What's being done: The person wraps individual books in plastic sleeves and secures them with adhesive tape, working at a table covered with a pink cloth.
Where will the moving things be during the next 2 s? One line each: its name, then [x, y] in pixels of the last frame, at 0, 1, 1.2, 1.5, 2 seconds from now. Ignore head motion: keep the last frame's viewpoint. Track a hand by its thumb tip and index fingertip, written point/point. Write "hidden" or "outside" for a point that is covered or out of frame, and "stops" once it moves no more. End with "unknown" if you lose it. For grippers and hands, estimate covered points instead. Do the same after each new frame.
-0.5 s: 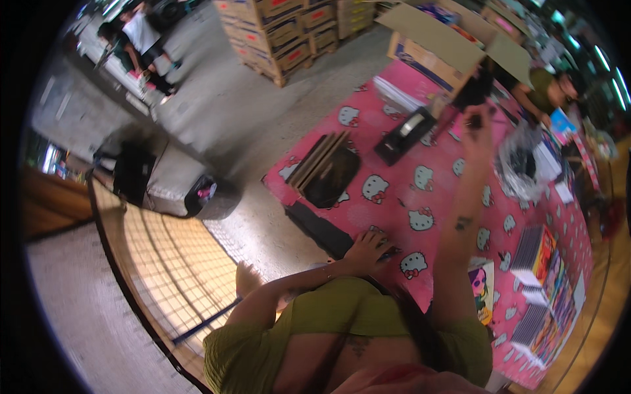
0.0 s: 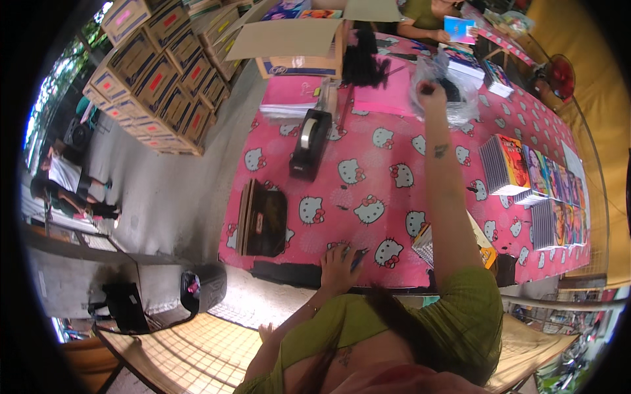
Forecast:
small blue-handled pliers: [357, 259] [351, 259] [353, 257] [387, 254] [413, 260]
left hand: [361, 264]/[355, 248] [356, 265]/[349, 249] [353, 262]/[349, 247] [384, 248]/[387, 245] [408, 251]/[412, 256]
right hand: [429, 82]/[427, 81] [466, 123]/[463, 119] [468, 166]/[465, 152] [437, 241]/[433, 209] [426, 249]/[423, 233]

